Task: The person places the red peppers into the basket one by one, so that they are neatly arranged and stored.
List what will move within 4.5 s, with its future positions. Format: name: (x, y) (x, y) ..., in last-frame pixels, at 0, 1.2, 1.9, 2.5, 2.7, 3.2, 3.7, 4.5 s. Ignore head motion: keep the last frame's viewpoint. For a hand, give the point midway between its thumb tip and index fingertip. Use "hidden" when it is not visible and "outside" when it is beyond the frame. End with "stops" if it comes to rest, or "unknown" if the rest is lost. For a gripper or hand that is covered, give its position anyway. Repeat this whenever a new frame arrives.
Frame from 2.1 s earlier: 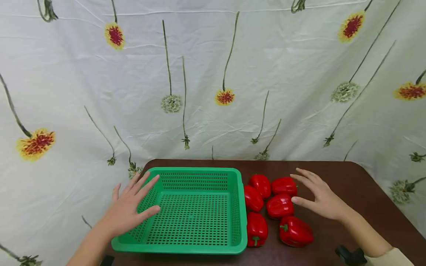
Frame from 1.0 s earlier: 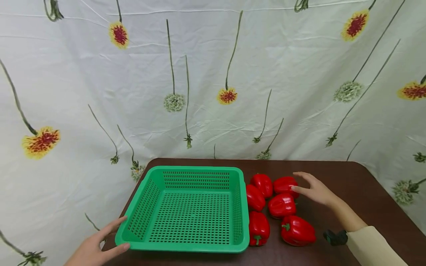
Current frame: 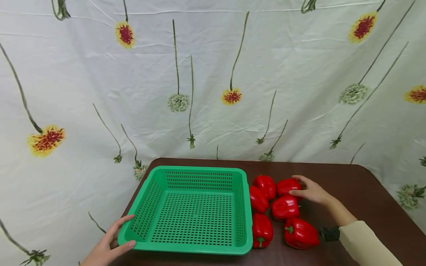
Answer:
red bell pepper: (289, 188) (290, 188) (293, 185) (290, 183) (287, 183) (279, 182) (266, 180) (240, 179)
right hand: (282, 184) (282, 185) (287, 179) (285, 177) (282, 177) (274, 176) (262, 175) (236, 172)

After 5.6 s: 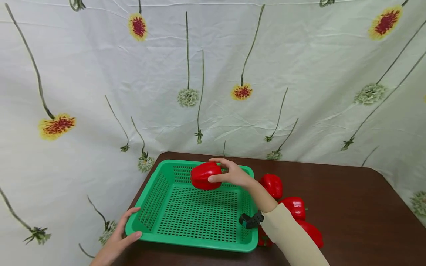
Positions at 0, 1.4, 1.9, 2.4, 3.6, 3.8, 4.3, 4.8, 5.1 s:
red bell pepper: (206, 176) (188, 188) stops
right hand: (201, 168) (180, 182) (179, 183) (184, 183) (238, 171) (249, 173) (269, 184) (285, 191) (289, 196)

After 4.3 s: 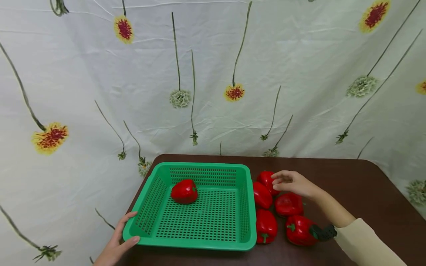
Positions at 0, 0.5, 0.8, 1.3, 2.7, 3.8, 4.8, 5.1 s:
red bell pepper: (289, 205) (289, 205) (289, 205) (289, 205) (291, 203) (290, 195) (255, 195) (245, 191)
right hand: (264, 182) (281, 188) (285, 193) (284, 197) (286, 194) (286, 185) (252, 183) (242, 181)

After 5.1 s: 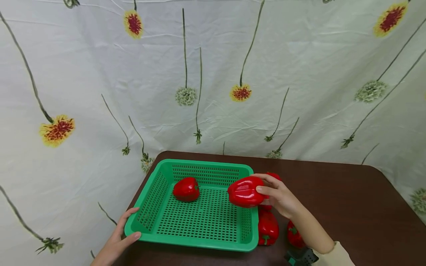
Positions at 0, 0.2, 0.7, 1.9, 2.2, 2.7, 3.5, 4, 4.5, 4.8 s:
red bell pepper: (248, 192) (240, 189) (222, 178) (208, 179) (208, 182) (211, 185) (210, 192) stops
right hand: (246, 182) (239, 178) (220, 167) (205, 170) (204, 172) (206, 177) (207, 182) (207, 179) (216, 173) (222, 171)

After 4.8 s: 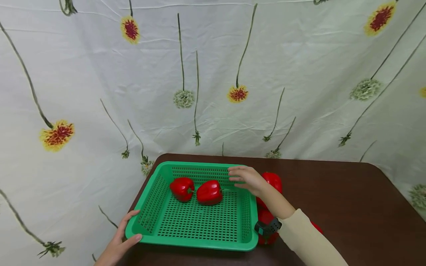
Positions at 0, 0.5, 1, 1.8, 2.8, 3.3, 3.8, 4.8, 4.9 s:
red bell pepper: (315, 229) (315, 229) (315, 229) (315, 229) (315, 229) (315, 229) (301, 230) (301, 222) (300, 221)
right hand: (221, 171) (234, 172) (248, 178) (276, 191) (296, 214) (292, 224) (293, 226) (294, 218) (294, 217)

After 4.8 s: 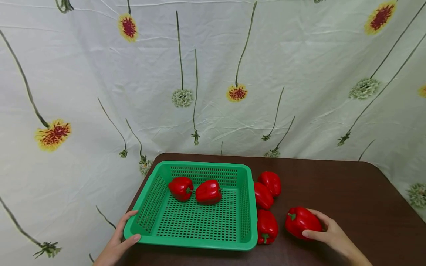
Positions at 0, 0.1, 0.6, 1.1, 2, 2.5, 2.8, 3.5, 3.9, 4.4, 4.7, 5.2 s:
red bell pepper: (304, 223) (303, 223) (296, 220) (285, 215) (252, 207) (237, 205) (228, 201) (205, 197) (191, 194) (180, 197) (176, 195) (176, 202)
right hand: (294, 218) (293, 217) (288, 215) (277, 212) (245, 203) (230, 201) (221, 197) (198, 191) (183, 189) (174, 192) (168, 191) (169, 195)

